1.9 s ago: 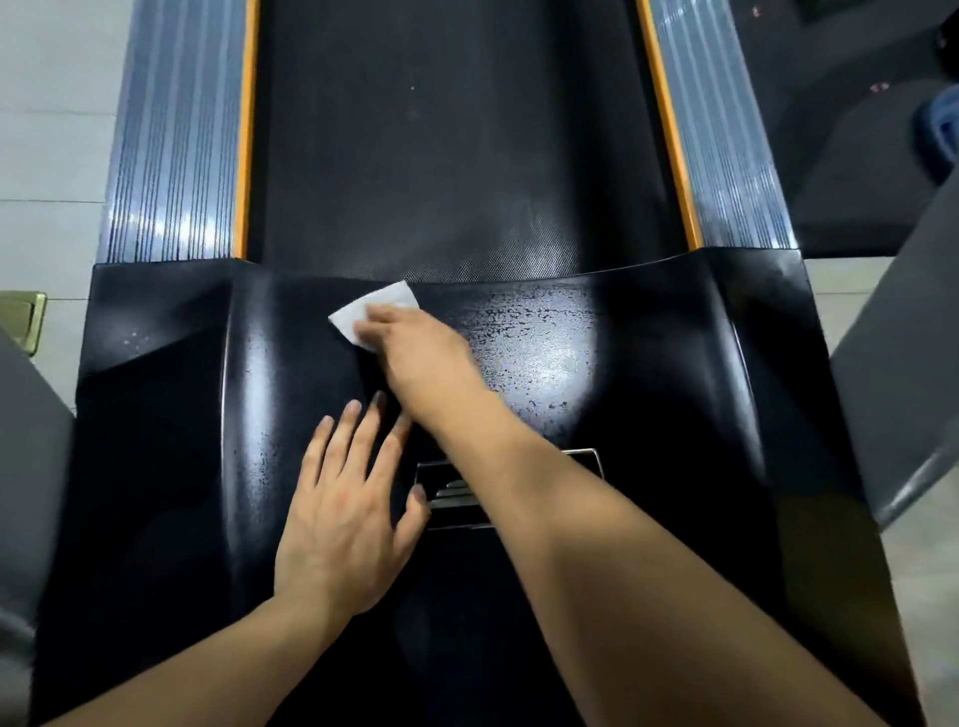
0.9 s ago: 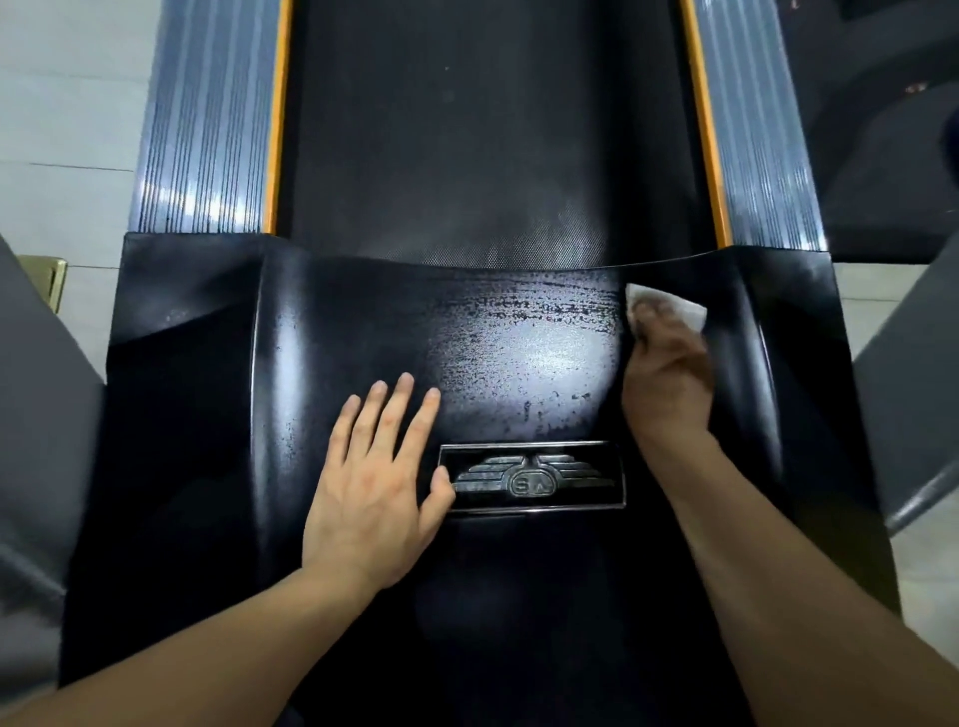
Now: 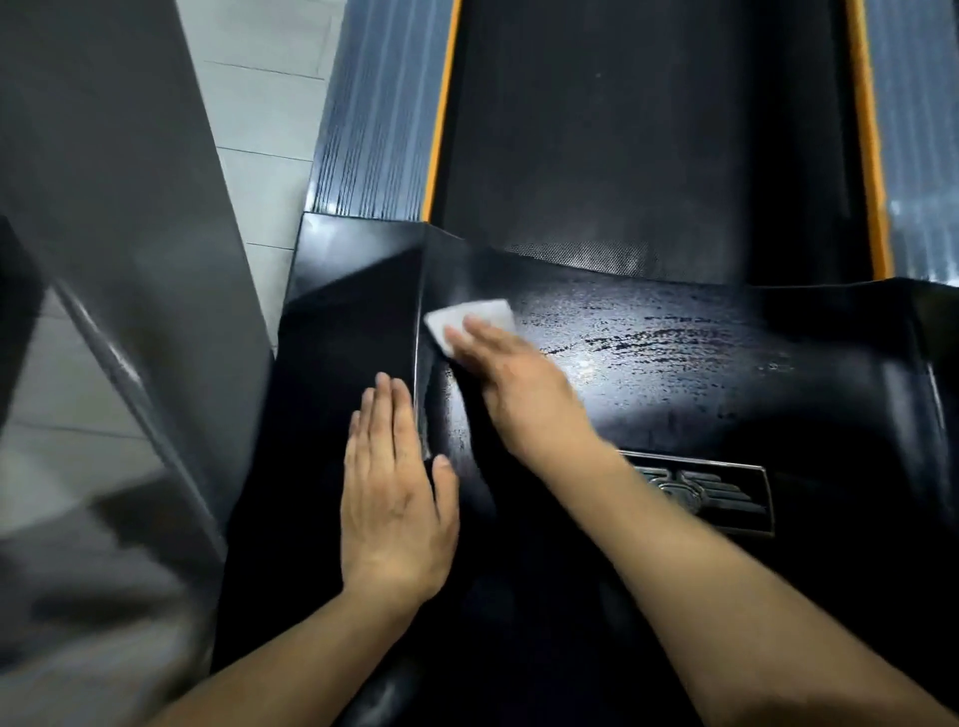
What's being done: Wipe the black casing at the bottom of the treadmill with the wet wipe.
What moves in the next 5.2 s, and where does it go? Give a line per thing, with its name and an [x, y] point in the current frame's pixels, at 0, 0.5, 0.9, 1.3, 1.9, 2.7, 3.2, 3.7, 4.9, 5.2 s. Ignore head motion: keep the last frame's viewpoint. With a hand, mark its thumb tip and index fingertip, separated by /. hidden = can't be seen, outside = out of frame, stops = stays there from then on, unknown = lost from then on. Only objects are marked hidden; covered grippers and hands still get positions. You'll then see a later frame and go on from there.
white wet wipe: [469, 324] [471, 382] [460, 397] [495, 427] [473, 627] [872, 715] [683, 562] [541, 487] [872, 547] [807, 476]
left hand: [435, 454]/[395, 385] [428, 450]/[397, 386] [426, 456]/[395, 390] [406, 449]/[390, 378] [377, 607]/[423, 522] [477, 646]/[474, 553] [451, 634]/[453, 539] [463, 647]/[456, 545] [654, 562]/[665, 486] [657, 554]/[673, 479]
right hand: [480, 369]/[452, 333] [493, 426]/[459, 389] [463, 443]/[444, 407] [497, 472]/[479, 428] [483, 701]/[460, 636] outside/[840, 693] [663, 589]/[650, 540] [540, 523]/[510, 481] [855, 605]/[827, 530] [813, 525]/[772, 459]

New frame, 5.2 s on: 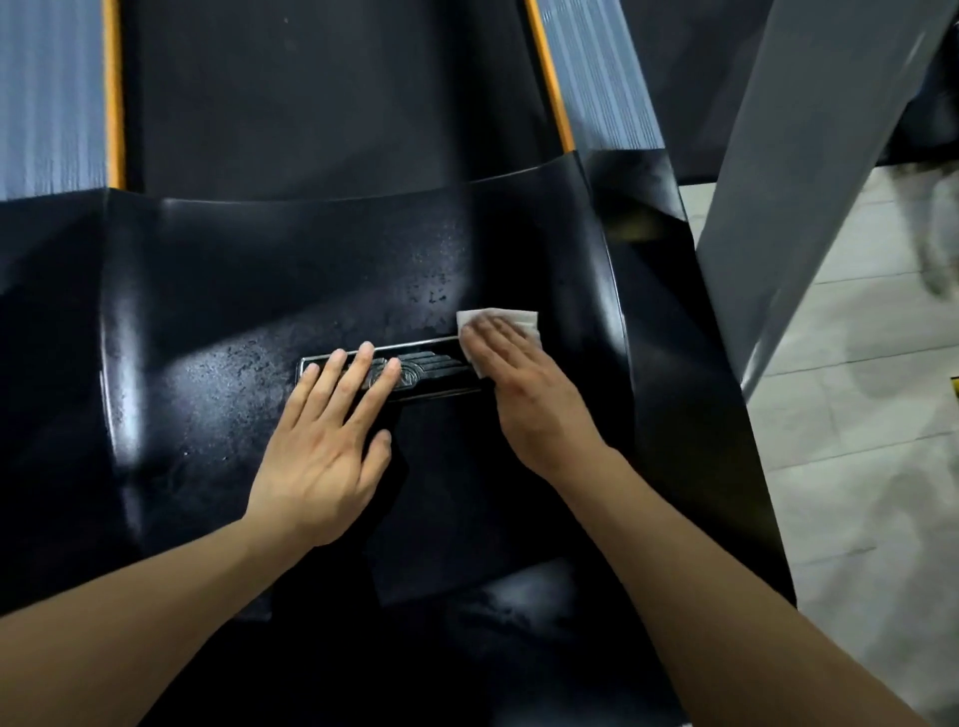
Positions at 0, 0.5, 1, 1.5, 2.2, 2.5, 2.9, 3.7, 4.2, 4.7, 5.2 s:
white wet wipe: [499, 330] [535, 234] [554, 163] [514, 367] [151, 366] [144, 270] [64, 213] outside [76, 213] [2, 281] outside
left hand: [382, 433]/[388, 365] [383, 433]/[389, 364] [383, 434]/[389, 364] [379, 432]/[385, 366] [22, 554]/[23, 472] outside [9, 613]/outside [16, 620]/outside [11, 621]/outside [9, 620]/outside [7, 617]/outside
right hand: [506, 368]/[477, 325] [529, 271]/[509, 238] [544, 183]/[533, 178] [506, 418]/[497, 365] [149, 415]/[129, 365] [127, 300]/[124, 277] [56, 261]/[42, 213] outside [66, 242]/[69, 217] [34, 304]/[6, 298] outside

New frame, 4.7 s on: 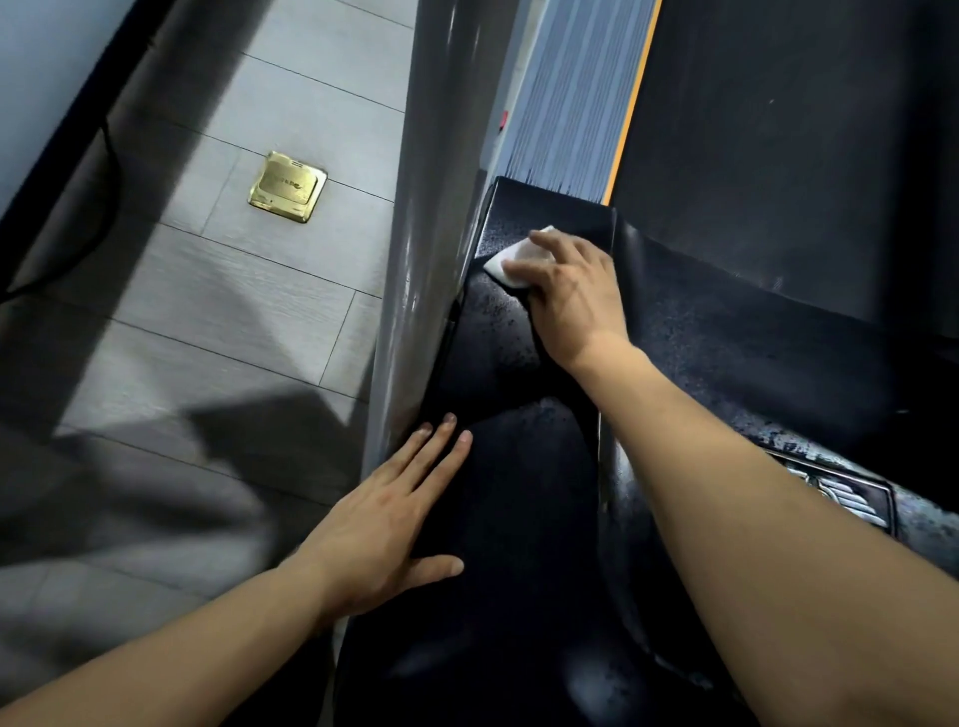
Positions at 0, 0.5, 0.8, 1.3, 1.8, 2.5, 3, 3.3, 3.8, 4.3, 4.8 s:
white wet wipe: [520, 258] [535, 255] [538, 243] [476, 297] [466, 391] [585, 400] [541, 510] [464, 559] [595, 565] outside outside
left hand: [472, 560]/[464, 429] [473, 557]/[464, 426] [472, 559]/[464, 428] [471, 557]/[466, 427] [382, 527]/[443, 449] [360, 474]/[445, 431] [372, 478]/[447, 441] [368, 483]/[444, 439] [403, 561]/[494, 544] [396, 616]/[493, 624] [391, 627]/[486, 615]
right hand: [535, 287]/[509, 269] [547, 271]/[536, 248] [538, 279]/[535, 260] [455, 345]/[463, 299] [462, 438]/[472, 385] [576, 448]/[578, 407] [524, 564]/[538, 511] [450, 611]/[460, 554] [570, 607]/[586, 555] outside outside

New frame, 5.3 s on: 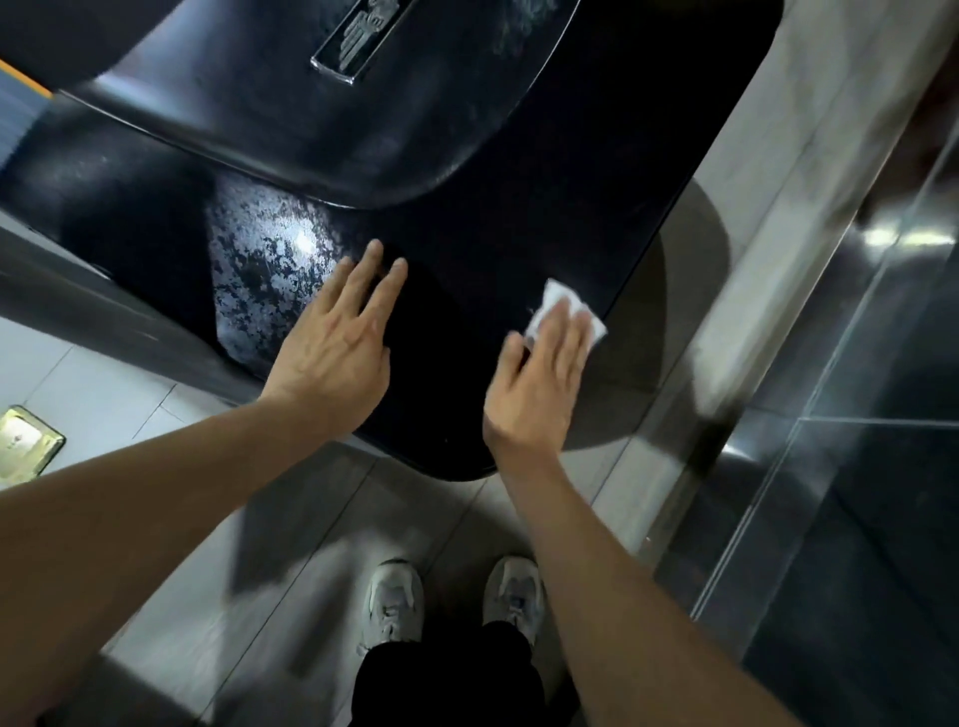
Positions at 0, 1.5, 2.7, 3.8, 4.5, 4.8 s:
white wet wipe: [565, 315] [540, 277] [580, 205] [638, 178] [577, 220] [644, 167]
left hand: [380, 336]/[390, 260] [375, 324]/[400, 231] [449, 280]/[453, 193] [454, 267]/[454, 174] [450, 275]/[456, 184] [484, 219]/[489, 153]
right hand: [515, 336]/[562, 303] [542, 312]/[528, 273] [556, 235]/[571, 183] [610, 206]/[630, 163] [581, 258]/[576, 210] [625, 193]/[641, 154]

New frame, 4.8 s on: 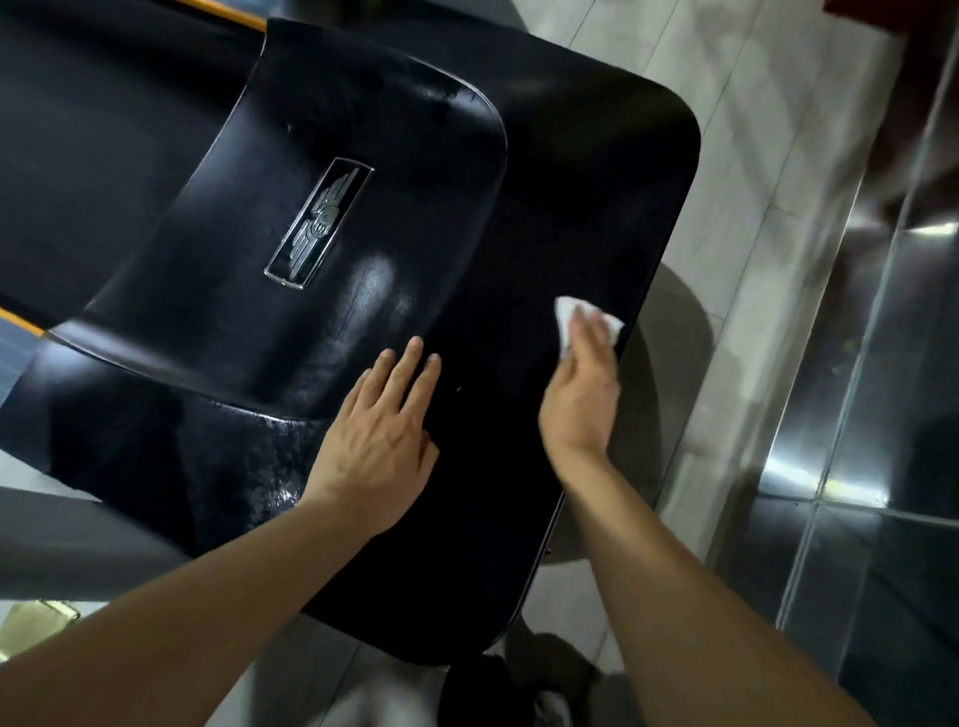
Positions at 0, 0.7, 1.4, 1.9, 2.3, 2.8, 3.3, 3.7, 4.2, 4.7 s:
white wet wipe: [586, 324] [482, 410] [510, 345] [561, 417] [554, 410] [606, 417] [622, 259] [634, 258] [562, 189] [585, 178]
left hand: [428, 426]/[428, 353] [419, 420]/[430, 310] [451, 399]/[448, 309] [464, 397]/[449, 305] [463, 413]/[467, 327] [465, 414]/[467, 325] [487, 354]/[459, 269] [487, 354]/[456, 270] [498, 318]/[481, 247] [530, 248]/[492, 171]
right hand: [573, 351]/[582, 312] [487, 446]/[476, 413] [496, 383]/[499, 349] [557, 458]/[563, 418] [553, 449]/[558, 412] [609, 450]/[615, 411] [599, 283]/[612, 245] [615, 283]/[627, 243] [566, 225]/[550, 182] [592, 214]/[570, 174]

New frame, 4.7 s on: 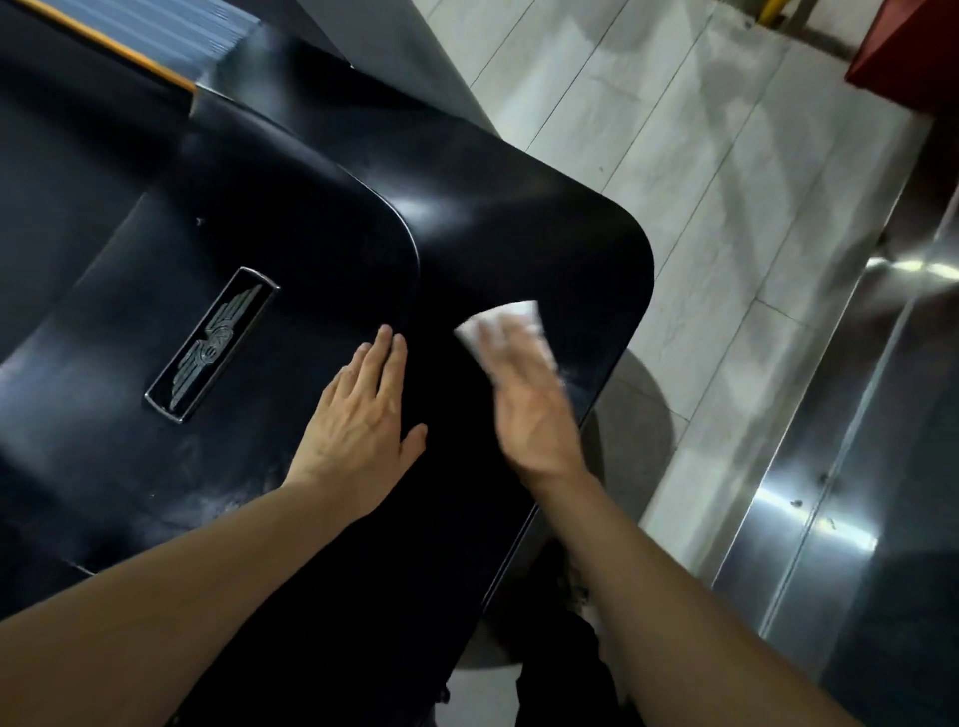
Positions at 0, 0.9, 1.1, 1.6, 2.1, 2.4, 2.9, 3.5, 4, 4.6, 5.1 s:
white wet wipe: [503, 331] [432, 272] [541, 198] [470, 186] [429, 169] [397, 164] [302, 215] [214, 178] [376, 130] [317, 167] [490, 127]
left hand: [426, 415]/[389, 327] [443, 401]/[392, 299] [443, 406]/[396, 295] [446, 404]/[396, 289] [426, 316]/[391, 280] [372, 277]/[344, 241] [284, 311]/[233, 293] [285, 317]/[235, 291] [287, 307]/[227, 287] [288, 306]/[226, 285] [348, 267]/[315, 232]
right hand: [507, 372]/[487, 324] [429, 311]/[398, 289] [548, 229]/[524, 195] [484, 217]/[457, 189] [453, 201]/[418, 173] [421, 195]/[378, 167] [318, 237]/[287, 237] [226, 194]/[214, 204] [399, 134]/[367, 120] [343, 196]/[317, 186] [501, 135]/[493, 143]

